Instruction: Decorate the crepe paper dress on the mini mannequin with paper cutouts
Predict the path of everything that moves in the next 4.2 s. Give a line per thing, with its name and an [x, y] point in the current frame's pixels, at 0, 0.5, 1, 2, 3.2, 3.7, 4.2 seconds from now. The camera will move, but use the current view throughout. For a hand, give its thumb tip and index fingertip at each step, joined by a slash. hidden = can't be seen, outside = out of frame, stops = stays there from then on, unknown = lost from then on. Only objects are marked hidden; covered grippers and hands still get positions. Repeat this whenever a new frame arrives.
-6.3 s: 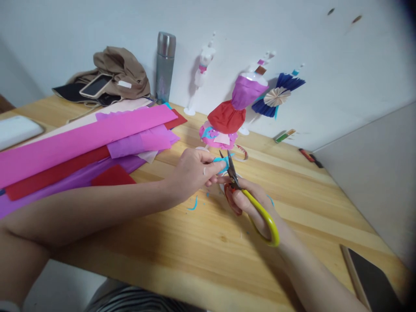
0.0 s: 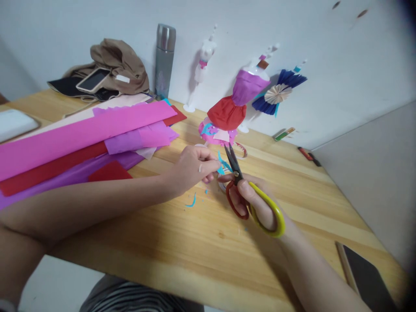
scissors with yellow and red handles: [246, 189] [279, 182] [275, 195] [282, 191] stops
small turquoise paper cutout: [223, 166] [229, 174] [232, 182] [232, 178] [238, 162] [212, 172] [215, 178]
left hand: [217, 165]/[217, 174] [224, 174]/[222, 183] [233, 181]/[224, 186] [223, 176]/[222, 180] [222, 164]/[221, 175] [204, 148]/[228, 166] [215, 149]/[226, 168]
right hand: [236, 179]/[218, 185] [264, 183]/[270, 184] [264, 180]/[267, 177] [234, 175]/[236, 181] [229, 164]/[238, 173] [228, 171]/[223, 167] [221, 174]/[224, 181]

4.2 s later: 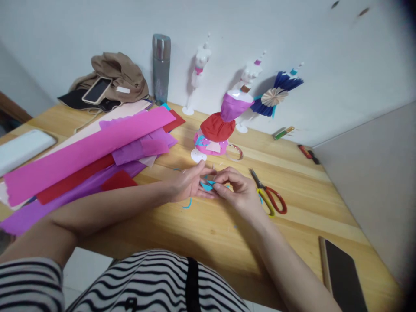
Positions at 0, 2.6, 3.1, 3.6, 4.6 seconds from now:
small turquoise paper cutout: [207, 185] [193, 184] [198, 184] [200, 186] hidden
left hand: [208, 159]/[219, 174] [217, 162]/[217, 167] [224, 164]/[218, 171] [223, 173]/[217, 171] [223, 143]/[222, 147]
right hand: [211, 183]/[215, 189] [199, 180]/[200, 186] [211, 177]/[208, 181] [213, 174]/[217, 181] [237, 146]/[233, 152]

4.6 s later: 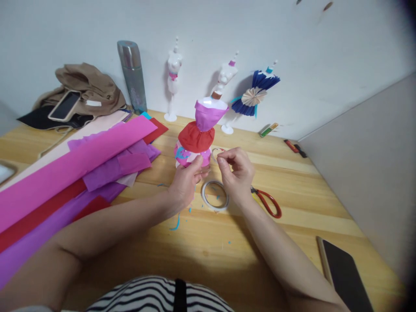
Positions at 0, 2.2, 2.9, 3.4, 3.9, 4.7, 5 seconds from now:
small turquoise paper cutout: hidden hidden hidden hidden [210, 218] [210, 180] [224, 172]
left hand: [205, 154]/[205, 157] [192, 202]/[190, 205] unknown
right hand: [219, 158]/[216, 164] [187, 210]/[168, 201] [191, 206]/[185, 215] [188, 209]/[189, 214] [209, 192]/[204, 187] [202, 190]/[207, 187] [217, 179]/[220, 179]

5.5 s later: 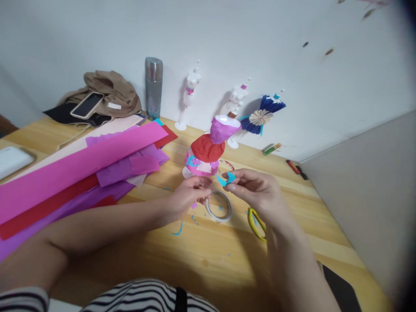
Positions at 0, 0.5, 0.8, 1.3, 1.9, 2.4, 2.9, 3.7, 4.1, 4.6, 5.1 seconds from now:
small turquoise paper cutout: [227, 179] [220, 189] [219, 188] [223, 189] [228, 181] [215, 168] [215, 168] [218, 173] [214, 177] stops
left hand: [216, 191]/[212, 186] [217, 190]/[214, 190] [220, 188]/[213, 191] [214, 182]/[209, 184] [216, 167]/[212, 170] [210, 164]/[206, 168] [206, 165]/[205, 168] [208, 165]/[208, 171] stops
right hand: [223, 185]/[223, 179] [218, 197]/[212, 179] [217, 195]/[212, 178] [222, 194]/[216, 182] [227, 184]/[223, 169] [214, 171]/[213, 157] [212, 171]/[218, 166] [214, 168]/[223, 172] [211, 172]/[219, 176] stops

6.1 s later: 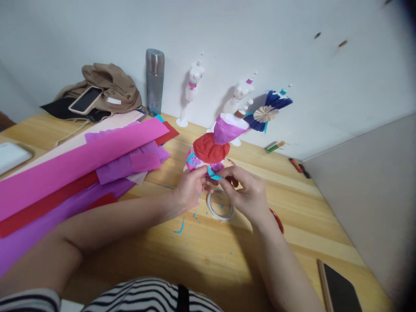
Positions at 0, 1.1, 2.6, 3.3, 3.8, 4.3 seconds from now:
small turquoise paper cutout: [214, 174] [216, 174] [222, 170] stops
left hand: [210, 165]/[215, 169] [215, 163]/[214, 171] [216, 165]/[213, 173] [222, 169]/[215, 172] stops
right hand: [219, 176]/[216, 182] [219, 175]/[219, 176] [217, 166]/[225, 172] [218, 165]/[224, 171] [216, 167]/[223, 174] [217, 167]/[224, 178]

